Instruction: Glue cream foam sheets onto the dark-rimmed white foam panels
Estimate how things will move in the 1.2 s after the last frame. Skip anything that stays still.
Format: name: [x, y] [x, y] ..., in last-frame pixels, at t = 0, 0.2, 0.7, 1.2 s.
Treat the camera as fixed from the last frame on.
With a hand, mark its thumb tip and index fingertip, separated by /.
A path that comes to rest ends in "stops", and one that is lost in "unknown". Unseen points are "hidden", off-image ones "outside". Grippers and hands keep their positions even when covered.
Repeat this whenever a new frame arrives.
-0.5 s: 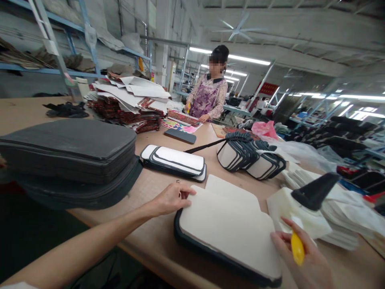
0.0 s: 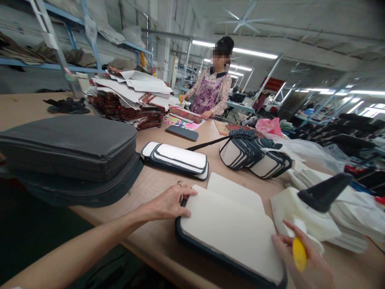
cream foam sheet: [231, 233] [228, 227] [226, 222] [225, 222]
left hand: [190, 218]/[199, 196] [190, 213]/[199, 194] [190, 207]/[198, 192] [192, 208]/[199, 192]

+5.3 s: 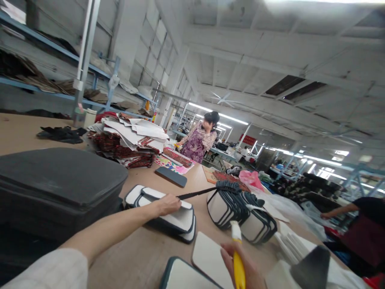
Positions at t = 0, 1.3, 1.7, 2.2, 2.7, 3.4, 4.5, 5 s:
yellow-handled glue brush: [238, 261] outside [248, 238] [257, 251] [258, 263] outside outside [251, 245]
dark-rimmed white foam panel: [166, 201] outside outside stops
left hand: [177, 204]/[178, 205] outside [198, 250]/[201, 258] [195, 251]/[198, 253] [197, 247]/[201, 255] [199, 253]/[202, 251] [195, 257]/[199, 254] [197, 260]/[198, 254]
right hand: [219, 241]/[224, 245] outside [237, 230]/[236, 239] [243, 244]/[247, 251] [248, 263]/[250, 269] outside outside [240, 239]/[245, 248]

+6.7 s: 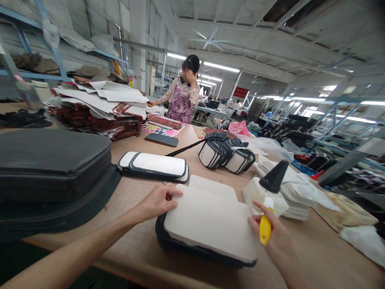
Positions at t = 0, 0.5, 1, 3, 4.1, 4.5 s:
yellow-handled glue brush: [266, 224] [260, 227] [261, 228] hidden [266, 168] [278, 215]
cream foam sheet: [209, 222] [210, 227] [206, 219] [189, 204] stops
dark-rimmed white foam panel: [159, 164] [159, 164] [159, 164] [165, 152] [212, 159] [212, 206]
dark-rimmed white foam panel: hidden hidden hidden [137, 161] [154, 151] [150, 149]
left hand: [177, 204]/[183, 197] [172, 210]/[182, 203] [176, 207]/[183, 199] [174, 159]/[184, 154] [139, 139]/[133, 131] [171, 181]/[171, 168]
right hand: [251, 217]/[254, 204] [245, 220]/[248, 208] [247, 219]/[246, 209] unknown

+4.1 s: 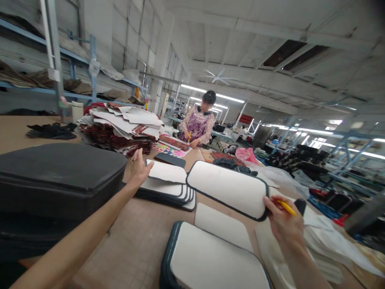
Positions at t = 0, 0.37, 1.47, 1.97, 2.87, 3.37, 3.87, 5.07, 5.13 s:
yellow-handled glue brush: [286, 207] [308, 271] [243, 209] [249, 211] [249, 208] [243, 218] [245, 221] [250, 218] [255, 213]
cream foam sheet: [223, 226] [223, 226] [223, 226] [223, 226] [223, 226] [223, 222] [223, 223] [225, 205] [226, 203]
dark-rimmed white foam panel: [227, 189] [227, 245] [213, 246] stops
left hand: [158, 161]/[152, 152] [188, 210]/[186, 194] unknown
right hand: [264, 195]/[273, 197] [279, 256]/[286, 254] [235, 202]/[234, 210] [237, 209]/[241, 214] [238, 206]/[242, 212] [237, 223]/[233, 213] [239, 223]/[235, 219] [247, 220]/[242, 207] [250, 214]/[246, 203]

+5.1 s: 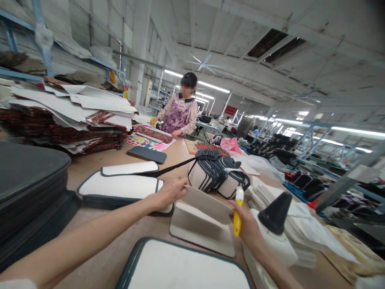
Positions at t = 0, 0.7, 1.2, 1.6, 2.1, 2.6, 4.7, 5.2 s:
yellow-handled glue brush: [238, 214] outside outside outside outside outside hidden hidden
cream foam sheet: [206, 205] outside outside outside outside outside outside outside
left hand: [182, 188]/[186, 187] [148, 283]/[162, 256] [141, 284]/[159, 265] outside/[158, 266] [142, 284]/[158, 260] [143, 279]/[159, 258] [132, 194]/[137, 184] [131, 170]/[130, 167]
right hand: [233, 215]/[229, 202] outside/[269, 262] outside/[255, 265] outside/[255, 269] outside/[253, 268] outside/[254, 270] unknown

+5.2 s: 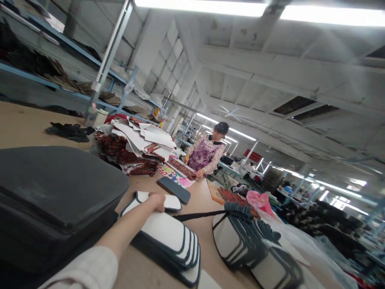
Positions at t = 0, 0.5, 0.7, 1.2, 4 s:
dark-rimmed white foam panel: [159, 201] [230, 208] outside outside outside
left hand: [165, 203]/[164, 199] [220, 214]/[234, 205] unknown

